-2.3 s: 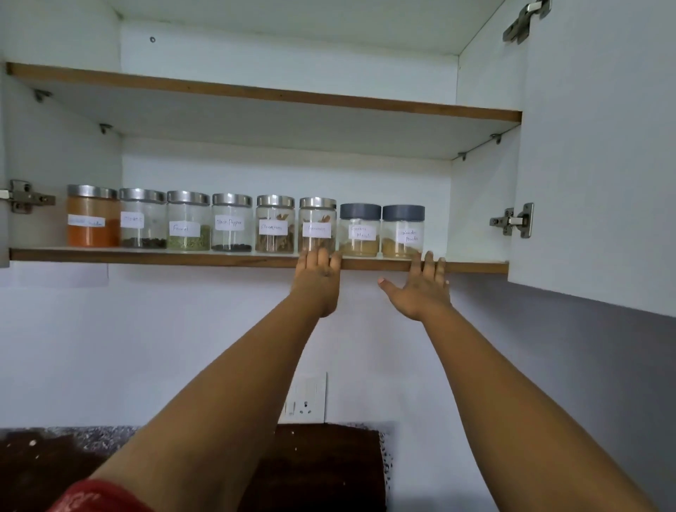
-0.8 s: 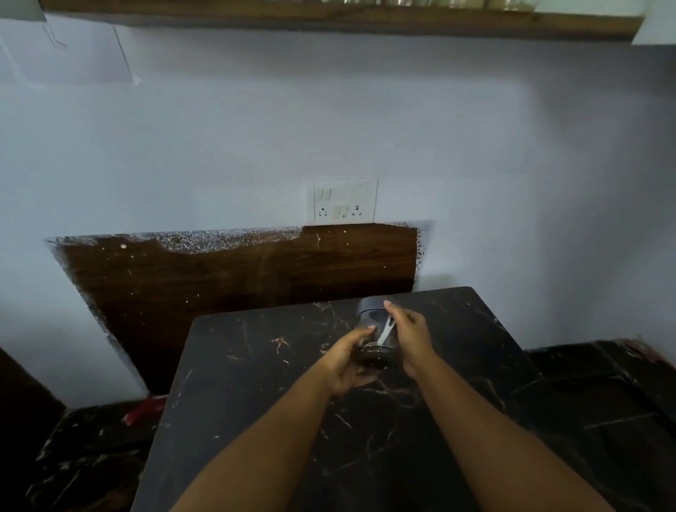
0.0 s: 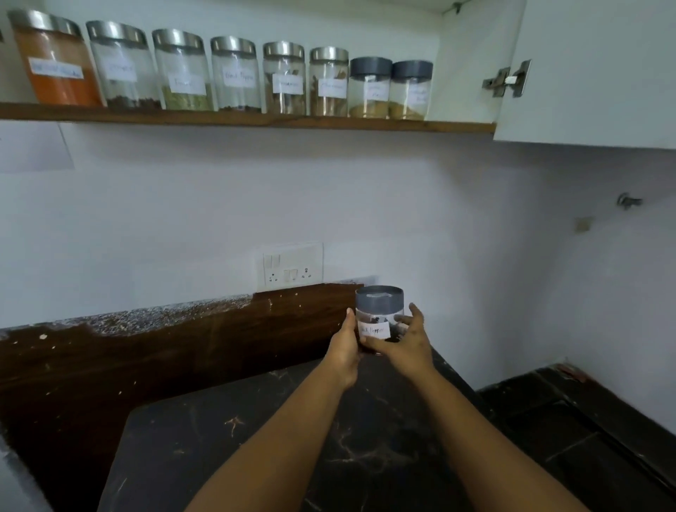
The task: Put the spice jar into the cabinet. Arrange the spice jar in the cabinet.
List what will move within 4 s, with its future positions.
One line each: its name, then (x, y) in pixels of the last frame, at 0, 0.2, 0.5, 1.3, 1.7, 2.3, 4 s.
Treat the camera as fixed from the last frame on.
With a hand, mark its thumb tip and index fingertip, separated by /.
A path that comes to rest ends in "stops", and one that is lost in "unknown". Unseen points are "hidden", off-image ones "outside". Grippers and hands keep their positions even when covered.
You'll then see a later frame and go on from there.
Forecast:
grey-lidded jar of black pepper: (379, 316) (398, 259) (443, 145) (446, 94) stops
steel-lidded jar of orange powder: (55, 60) (55, 60) (55, 60) (55, 60) (55, 60) (55, 60) (88, 79)
steel-lidded jar of cloves: (125, 67) (125, 67) (125, 67) (125, 67) (125, 67) (125, 67) (127, 80)
left hand: (354, 311)/(374, 320) (380, 266)/(384, 268) (433, 157)/(426, 149) (395, 145)/(376, 110) (387, 151)/(375, 112) (231, 128)/(245, 105) (65, 44)/(78, 34)
right hand: (363, 338)/(407, 305) (386, 276)/(416, 251) (423, 167)/(452, 145) (434, 114)/(464, 108) (437, 115)/(473, 101) (272, 125)/(267, 107) (124, 47)/(115, 24)

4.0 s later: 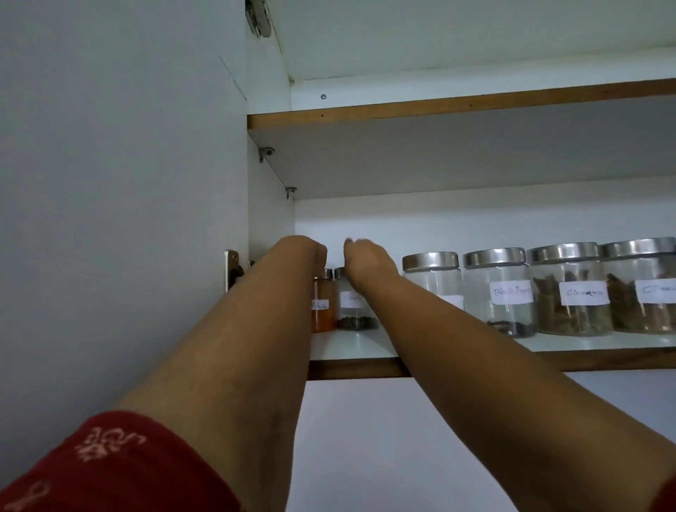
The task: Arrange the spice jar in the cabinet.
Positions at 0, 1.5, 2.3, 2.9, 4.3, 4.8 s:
steel-lidded jar of green fennel: (434, 278) (404, 298) (409, 296) stops
steel-lidded jar of black pepper: (500, 292) (446, 296) (440, 289) stops
steel-lidded jar of cinnamon: (570, 289) (570, 289) (570, 289) (577, 292) (502, 289) (502, 289)
steel-lidded jar of cinnamon: (642, 286) (642, 286) (642, 286) (656, 287) (565, 276) (565, 276)
left hand: (309, 275)/(317, 263) (394, 262)/(408, 258) (477, 228)/(473, 217) (601, 238)/(579, 232) (539, 243)/(537, 207) outside
right hand: (362, 271)/(354, 251) (458, 260)/(442, 258) (573, 214)/(532, 194) outside/(634, 236) (626, 236)/(589, 197) outside

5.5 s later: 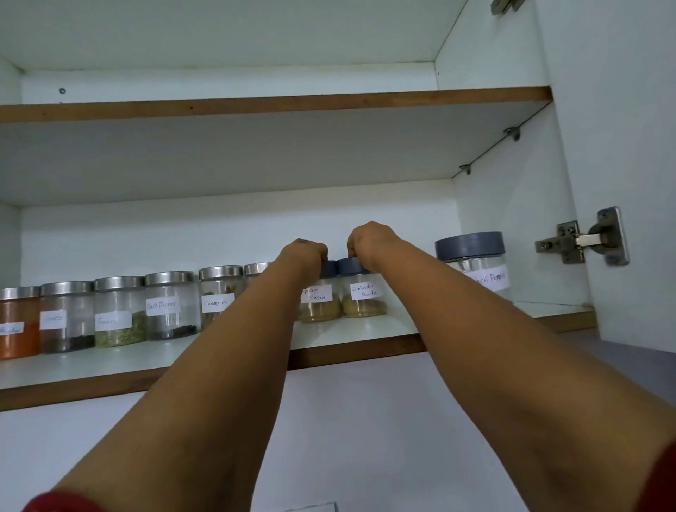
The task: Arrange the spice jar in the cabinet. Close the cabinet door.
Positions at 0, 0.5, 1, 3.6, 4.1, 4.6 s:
grey-lidded jar of black pepper: (474, 264) (474, 264) (470, 276) (403, 281) stops
right-hinged wooden cabinet door: (623, 169) (623, 169) (623, 169) (623, 169) (623, 169) outside
left hand: (314, 266)/(319, 258) (337, 264)/(344, 228) (400, 319)/(388, 344) (426, 358)/(397, 294) unknown
right hand: (369, 258)/(356, 253) (394, 227)/(357, 197) (467, 236)/(465, 237) unknown

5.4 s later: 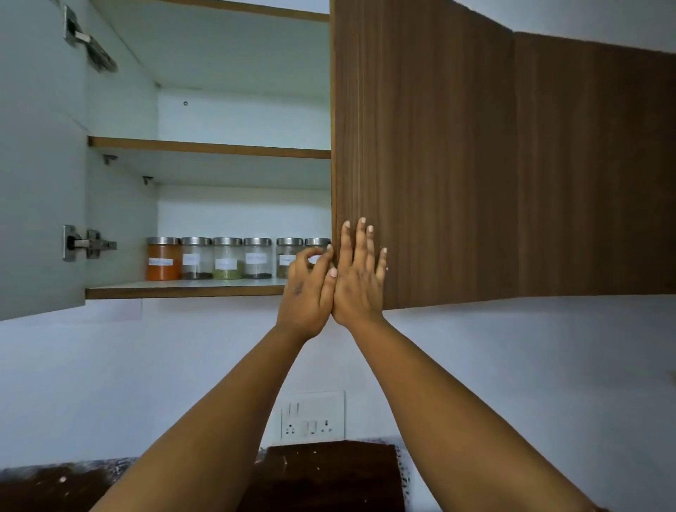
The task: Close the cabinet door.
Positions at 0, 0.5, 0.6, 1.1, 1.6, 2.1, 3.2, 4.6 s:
right-hinged wooden cabinet door: (425, 153) (392, 168) (389, 170) (390, 158) stops
left-hinged wooden cabinet door: (42, 158) (42, 158) (42, 158) (42, 158) (42, 158) outside (171, 138) (198, 166)
left hand: (331, 266)/(331, 248) (339, 267)/(318, 245) (340, 268)/(316, 245) (329, 266)/(286, 241) outside unknown
right hand: (330, 262)/(353, 223) (320, 284)/(330, 237) (319, 283)/(330, 239) (322, 279)/(333, 261) outside outside (287, 269)/(300, 266) (332, 306)/(329, 263)

